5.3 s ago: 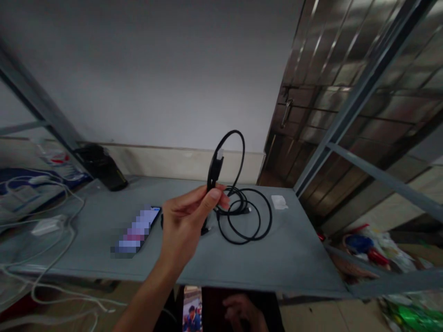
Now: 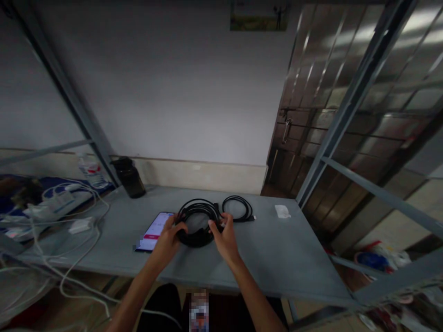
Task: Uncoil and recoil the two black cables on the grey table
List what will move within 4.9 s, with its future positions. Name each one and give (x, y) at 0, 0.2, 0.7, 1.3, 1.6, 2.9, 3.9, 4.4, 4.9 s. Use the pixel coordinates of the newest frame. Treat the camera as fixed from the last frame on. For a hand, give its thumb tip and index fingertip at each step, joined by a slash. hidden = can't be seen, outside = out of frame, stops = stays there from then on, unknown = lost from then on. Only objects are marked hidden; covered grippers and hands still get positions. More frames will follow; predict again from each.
thin black cable: (237, 208) (237, 208) (237, 208) (237, 208) (237, 208) (242, 203) (241, 197) (240, 191) (238, 196)
left hand: (178, 238)/(187, 235) (180, 240)/(188, 236) (174, 232)/(180, 220) (199, 242)/(198, 227) (197, 241)/(197, 232) (196, 237)/(194, 224) (234, 201)/(238, 202) (223, 192)/(224, 191) (205, 191)/(204, 193)
right hand: (211, 220)/(219, 216) (202, 240)/(216, 218) (209, 246)/(201, 236) (211, 245)/(209, 230) (208, 243)/(212, 226) (233, 214)/(237, 216) (240, 209)/(236, 208) (257, 201)/(252, 206) (284, 198)/(276, 202)

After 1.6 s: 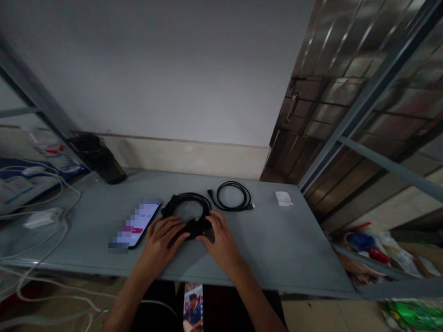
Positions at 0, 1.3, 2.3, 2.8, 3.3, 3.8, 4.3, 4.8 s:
thin black cable: (233, 196) (239, 190) (239, 185) (237, 179) (235, 185) (239, 186) (229, 179) (235, 196)
left hand: (187, 235)/(186, 225) (185, 232)/(181, 217) (231, 190)/(234, 191) (216, 180)/(218, 178) (194, 178)/(193, 181) (157, 167)/(164, 177) (94, 163)/(119, 176) (203, 187)/(209, 192)
right hand: (200, 237)/(204, 218) (229, 203)/(233, 205) (237, 199)/(232, 197) (258, 189)/(251, 194) (289, 186)/(278, 190) (302, 188)/(291, 192) (307, 188)/(293, 191) (258, 190)/(247, 195)

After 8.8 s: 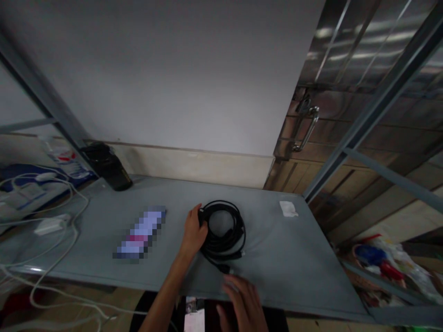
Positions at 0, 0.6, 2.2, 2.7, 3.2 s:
medium black cable: (221, 231) (220, 229) (257, 239) stops
thick black coiled cable: (221, 229) (220, 230) (257, 241) stops

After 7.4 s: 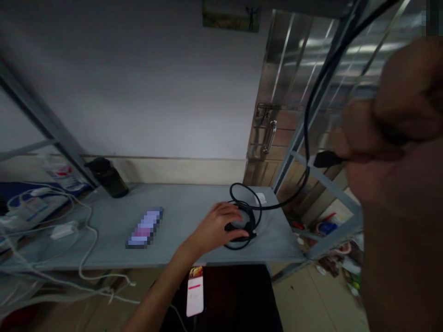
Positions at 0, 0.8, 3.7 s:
medium black cable: hidden (233, 234) (233, 258)
left hand: (248, 239)/(245, 223) (224, 246)/(227, 241) (163, 252)/(168, 245)

